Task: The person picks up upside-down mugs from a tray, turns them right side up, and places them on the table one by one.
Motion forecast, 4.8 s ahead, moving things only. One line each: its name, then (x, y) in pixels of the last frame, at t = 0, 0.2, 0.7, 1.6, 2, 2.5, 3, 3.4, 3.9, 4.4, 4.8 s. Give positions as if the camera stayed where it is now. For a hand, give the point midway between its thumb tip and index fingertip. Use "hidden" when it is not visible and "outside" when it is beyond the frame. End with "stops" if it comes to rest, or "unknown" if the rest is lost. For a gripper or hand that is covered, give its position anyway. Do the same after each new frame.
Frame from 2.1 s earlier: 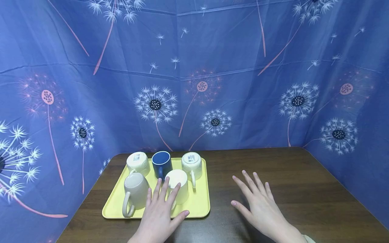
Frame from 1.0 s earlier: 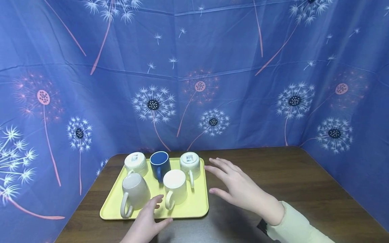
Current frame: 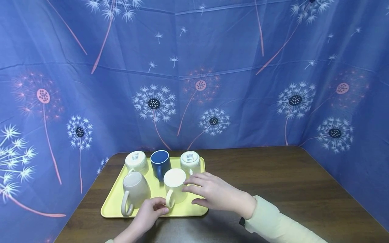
pale yellow mug: (175, 186) (175, 186) (176, 186) (179, 191) (179, 195) (180, 199) (181, 202) (183, 205) (191, 206) (195, 203) (200, 203)
left hand: (172, 210) (172, 210) (174, 208) (174, 207) (173, 205) (174, 203) (175, 200) (177, 200) (186, 198) (191, 196) (198, 195)
right hand: (190, 199) (189, 202) (185, 206) (187, 199) (187, 196) (188, 193) (186, 193) (187, 193) (195, 194) (200, 193) (206, 193)

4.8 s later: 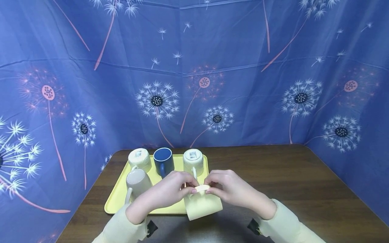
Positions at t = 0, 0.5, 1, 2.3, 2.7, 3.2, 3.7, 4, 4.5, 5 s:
pale yellow mug: (203, 202) (208, 197) (210, 197) (208, 197) (208, 199) (209, 200) (209, 198) (210, 195) (213, 178) (218, 167)
left hand: (201, 194) (204, 190) (206, 189) (210, 183) (212, 182) (215, 184) (217, 184) (216, 183) (202, 180) (180, 183)
right hand: (209, 192) (216, 188) (220, 189) (222, 192) (222, 192) (220, 193) (219, 197) (218, 194) (224, 184) (228, 175)

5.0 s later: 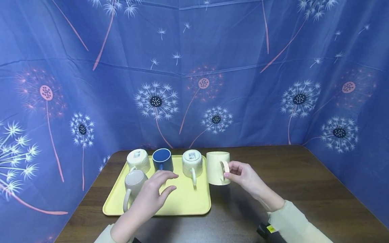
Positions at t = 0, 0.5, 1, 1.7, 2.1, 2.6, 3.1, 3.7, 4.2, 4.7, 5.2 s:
pale yellow mug: (218, 168) (221, 157) (223, 149) (225, 147) (225, 147) (224, 148) stops
left hand: (179, 184) (159, 188) (140, 195) (131, 202) (132, 206) (132, 215) (130, 216) (131, 215) (133, 214) (134, 209) (135, 205)
right hand: (227, 175) (227, 166) (228, 159) (228, 156) (227, 156) (226, 158) (227, 162) (227, 166) (228, 166) (232, 166) (233, 164)

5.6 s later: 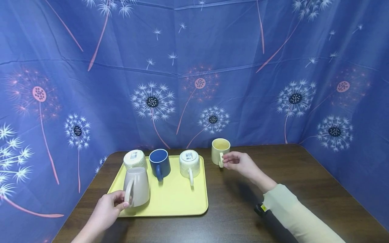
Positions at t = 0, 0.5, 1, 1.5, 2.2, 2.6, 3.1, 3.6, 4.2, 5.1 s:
large grey mug: (137, 187) (139, 187) (143, 182) (151, 180) (162, 175) (171, 175) (181, 178) (188, 188) (194, 199) (199, 206)
left hand: (131, 205) (133, 202) (135, 198) (142, 194) (154, 187) (162, 184) (171, 185) (180, 190) (186, 199) (194, 201)
right hand: (228, 163) (227, 159) (218, 160) (206, 165) (204, 169) (200, 172) (194, 176) (193, 179) (195, 188) (202, 194)

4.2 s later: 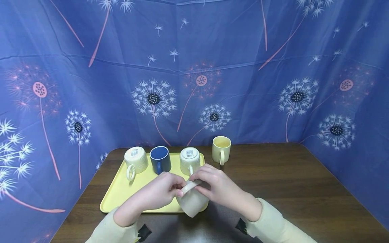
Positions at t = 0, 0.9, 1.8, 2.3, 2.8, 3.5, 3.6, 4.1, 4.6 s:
large grey mug: (194, 197) (200, 203) (207, 200) (209, 198) (208, 198) (206, 200) (206, 200) (206, 203) (204, 202)
left hand: (187, 197) (195, 199) (200, 189) (203, 188) (204, 187) (206, 186) (207, 186) (211, 185) (211, 185)
right hand: (196, 186) (202, 192) (211, 189) (214, 188) (215, 189) (217, 191) (217, 191) (218, 196) (219, 196)

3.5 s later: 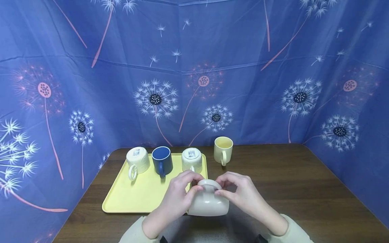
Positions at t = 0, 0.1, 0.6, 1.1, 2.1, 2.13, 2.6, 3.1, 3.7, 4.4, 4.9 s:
large grey mug: (208, 200) (208, 201) (207, 203) (205, 203) (207, 209) (207, 209) (210, 206) (213, 191) (221, 181) (234, 171) (240, 165)
left hand: (208, 187) (208, 186) (213, 185) (213, 186) (218, 188) (218, 188) (220, 188) (212, 175) (208, 177) (201, 177) (199, 176)
right hand: (218, 191) (219, 191) (220, 197) (220, 197) (220, 200) (220, 201) (221, 201) (225, 194) (234, 185) (246, 178) (250, 176)

